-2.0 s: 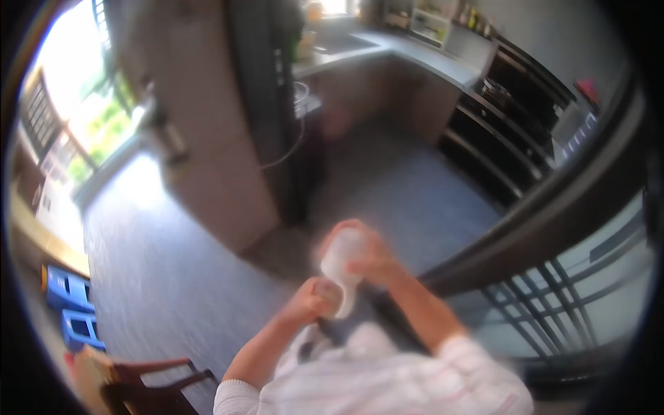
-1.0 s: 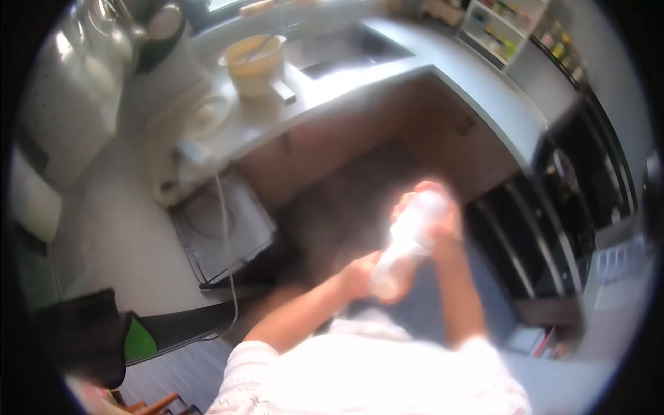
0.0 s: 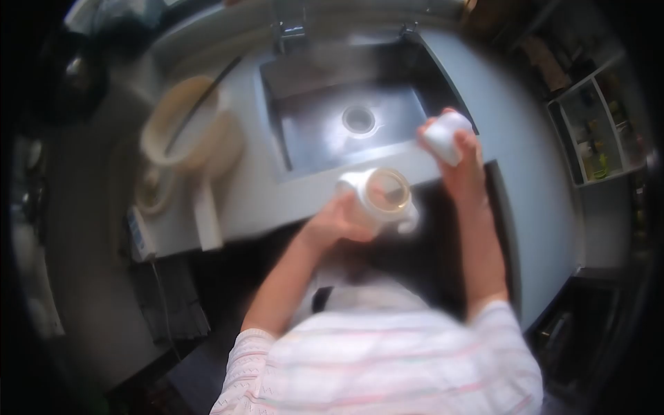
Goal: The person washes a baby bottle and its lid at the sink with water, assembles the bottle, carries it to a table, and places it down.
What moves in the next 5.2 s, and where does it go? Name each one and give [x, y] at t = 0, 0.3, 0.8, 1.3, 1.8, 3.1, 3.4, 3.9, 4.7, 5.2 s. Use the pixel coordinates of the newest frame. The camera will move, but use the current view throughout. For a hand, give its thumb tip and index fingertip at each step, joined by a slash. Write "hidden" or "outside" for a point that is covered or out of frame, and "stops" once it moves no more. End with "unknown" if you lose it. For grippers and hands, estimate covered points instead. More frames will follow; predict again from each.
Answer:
baby bottle with white handles: [378, 199] [364, 132] [341, 72] [316, 60] [328, 58] [322, 58] [321, 63] [323, 115] [314, 89] [314, 61]
white bottle lid with nipple: [444, 140] [474, 111] [422, 54] hidden hidden [319, 26] [335, 37] [366, 129] [346, 69] hidden
left hand: [370, 238]/[378, 193] [362, 162]/[358, 130] [357, 89]/[342, 77] [328, 76]/[314, 67] [343, 77]/[327, 63] [334, 76]/[321, 60] [335, 81]/[318, 65] [333, 121]/[311, 120] [324, 111]/[309, 94] [320, 79]/[309, 68]
right hand: [460, 131]/[445, 113] [489, 97]/[474, 102] [418, 52]/[412, 39] [324, 22]/[302, 10] [341, 28]/[326, 9] [310, 26]/[308, 16] [332, 42]/[325, 28] [352, 120]/[342, 124] [349, 75]/[327, 57] [323, 39]/[318, 29]

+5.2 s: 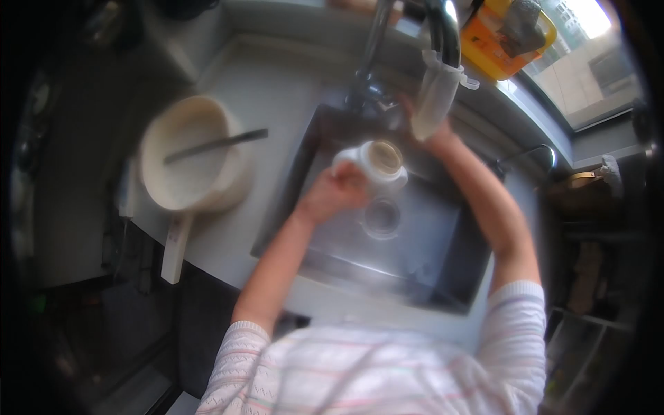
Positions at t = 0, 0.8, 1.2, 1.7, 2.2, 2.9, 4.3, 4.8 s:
baby bottle with white handles: [373, 169] [367, 174] [351, 177] [351, 185] [338, 198] [332, 209] [332, 216] [338, 216]
white bottle lid with nipple: hidden hidden [428, 250] [429, 250] [425, 242] [369, 203] [373, 192] [369, 194]
left hand: [366, 195]/[364, 172] [364, 197]/[364, 170] [349, 199]/[350, 180] [345, 202]/[346, 184] [344, 209]/[337, 203] [328, 230]/[326, 206] [329, 226]/[328, 211] [372, 210]/[375, 178]
right hand: [404, 129]/[407, 112] [416, 239]/[425, 219] [427, 242]/[434, 229] [428, 242]/[434, 230] [422, 237]/[427, 223] [381, 183]/[371, 188] [374, 186]/[377, 180] [387, 180]/[370, 186]

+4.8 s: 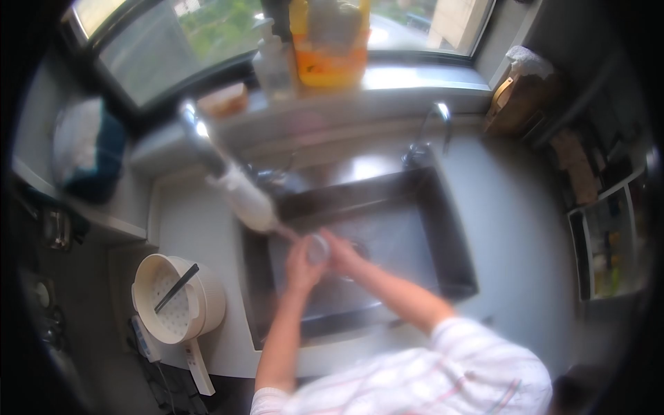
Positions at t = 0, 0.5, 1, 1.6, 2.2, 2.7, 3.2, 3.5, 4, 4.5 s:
baby bottle with white handles: [310, 277] [312, 276] [312, 276] [312, 276] [308, 276] [305, 276] [312, 266] [314, 257] [309, 251] [305, 251]
white bottle lid with nipple: [316, 249] [300, 250] [305, 246] [311, 251] [307, 258] [330, 262] [328, 262] [329, 254] [326, 251] [319, 209]
clear bottle cap: hidden [337, 225] [399, 236] [413, 233] [448, 223] [475, 215] stops
left hand: [325, 261]/[310, 235] [310, 254]/[299, 240] [315, 253]/[297, 233] [302, 248]/[312, 249] [296, 252]/[312, 256] [298, 280]/[288, 270] [313, 279]/[306, 261] [311, 268]/[301, 254] [310, 263]/[303, 245] [307, 266]/[299, 244]
right hand: [324, 229]/[317, 241] [326, 229]/[336, 216] [390, 223]/[390, 230] [416, 220]/[413, 218] [453, 204]/[464, 180] [330, 274]/[325, 250] [327, 274]/[323, 258] [325, 262]/[318, 247] [324, 256]/[315, 243] [317, 219]/[308, 189]

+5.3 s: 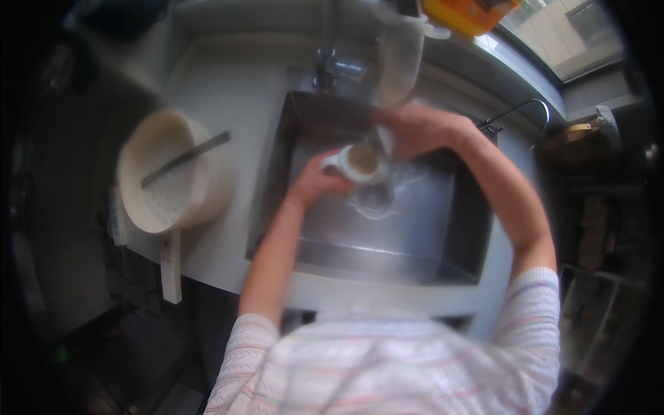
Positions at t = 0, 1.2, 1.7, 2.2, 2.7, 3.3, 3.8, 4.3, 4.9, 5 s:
baby bottle with white handles: [356, 166] [361, 202] [376, 198] [378, 203] [366, 211] [361, 207] [363, 210] [383, 196] [342, 206] [339, 203]
white bottle lid with nipple: [383, 140] [376, 180] [393, 179] [399, 184] [400, 198] [393, 210] [399, 211] [397, 185] hidden hidden
left hand: [350, 186]/[352, 153] [366, 198]/[365, 185] [386, 202]/[377, 187] [384, 208]/[382, 192] [371, 219]/[373, 204] [366, 212]/[364, 201] [365, 209]/[364, 202] [393, 194]/[374, 180] [355, 216]/[338, 197] [350, 207]/[338, 191]
right hand: [398, 157]/[376, 122] [382, 174]/[384, 167] [407, 162]/[393, 164] [411, 163]/[400, 165] [399, 207]/[395, 206] [377, 205]/[383, 215] [396, 195]/[386, 199] [405, 172]/[388, 172] [374, 203]/[383, 191] [383, 186]/[393, 169]

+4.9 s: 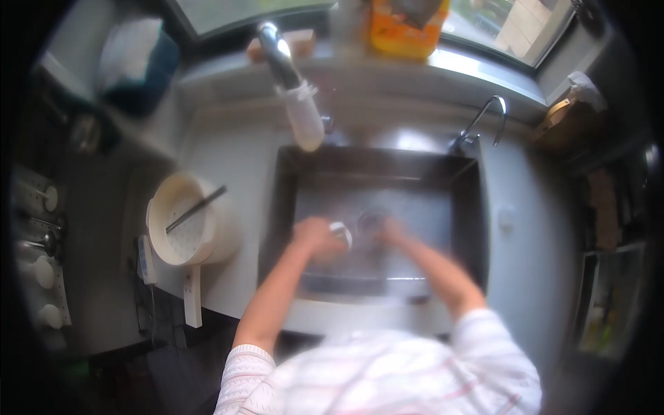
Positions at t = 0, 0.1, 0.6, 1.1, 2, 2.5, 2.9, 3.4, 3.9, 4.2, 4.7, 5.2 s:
baby bottle with white handles: [332, 239] [328, 237] [321, 193] [331, 196] [323, 207] [330, 202] [333, 202] [338, 200] [339, 210] [347, 216] [363, 216] [375, 217]
white bottle lid with nipple: hidden hidden hidden [358, 157] [340, 181] [349, 184] [346, 178] [344, 184] [342, 190] [355, 198] [387, 189] [403, 198]
chrome faucet lever: [328, 123] [325, 123] [312, 123] [305, 126] [305, 126] [305, 126] [305, 126] [322, 122] stops
left hand: [345, 247]/[330, 232] [338, 239]/[328, 226] [306, 198]/[313, 181] [320, 205]/[323, 189] [321, 222]/[322, 201] [325, 218]/[327, 195] [330, 218]/[332, 194] [330, 215]/[333, 191] [332, 219]/[339, 198] [338, 217]/[351, 200] [366, 214]/[365, 197] [358, 216]/[366, 211]
right hand: [373, 235]/[381, 222] [377, 217]/[385, 200] [349, 124]/[335, 105] [348, 159]/[350, 141] [337, 185]/[336, 176] [348, 187]/[349, 180] [350, 152]/[340, 160] [327, 111]/[331, 109] [336, 195]/[335, 171] [347, 212]/[346, 182] [381, 188]/[380, 178] [394, 195]/[398, 184]

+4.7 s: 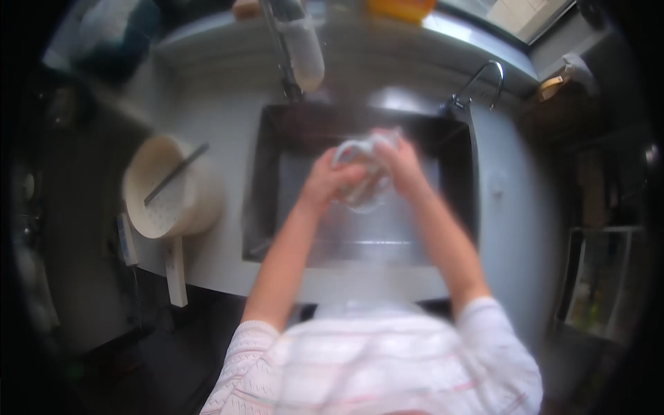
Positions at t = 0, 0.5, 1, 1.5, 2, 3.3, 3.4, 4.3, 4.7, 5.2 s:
baby bottle with white handles: [358, 173] [370, 174] [384, 173] [374, 175] [394, 197] [364, 192] [355, 200] [355, 207] [348, 206] [340, 223]
white bottle lid with nipple: [383, 145] [399, 156] [418, 152] [396, 159] [395, 178] [380, 165] [376, 171] [374, 179] [388, 180] hidden
left hand: [362, 171]/[359, 153] [353, 173]/[361, 169] [359, 172]/[364, 167] [347, 167]/[360, 168] [384, 211]/[366, 189] [345, 199]/[359, 193] [345, 211]/[354, 192] [322, 180]/[360, 184] [315, 181]/[355, 189] [340, 197]/[348, 210]
right hand: [377, 144]/[374, 135] [392, 151]/[393, 141] [415, 160]/[413, 139] [393, 154]/[392, 147] [397, 174]/[377, 176] [383, 163]/[378, 159] [374, 166]/[368, 160] [390, 149]/[367, 159] [388, 200]/[378, 175] [378, 236]/[350, 206]

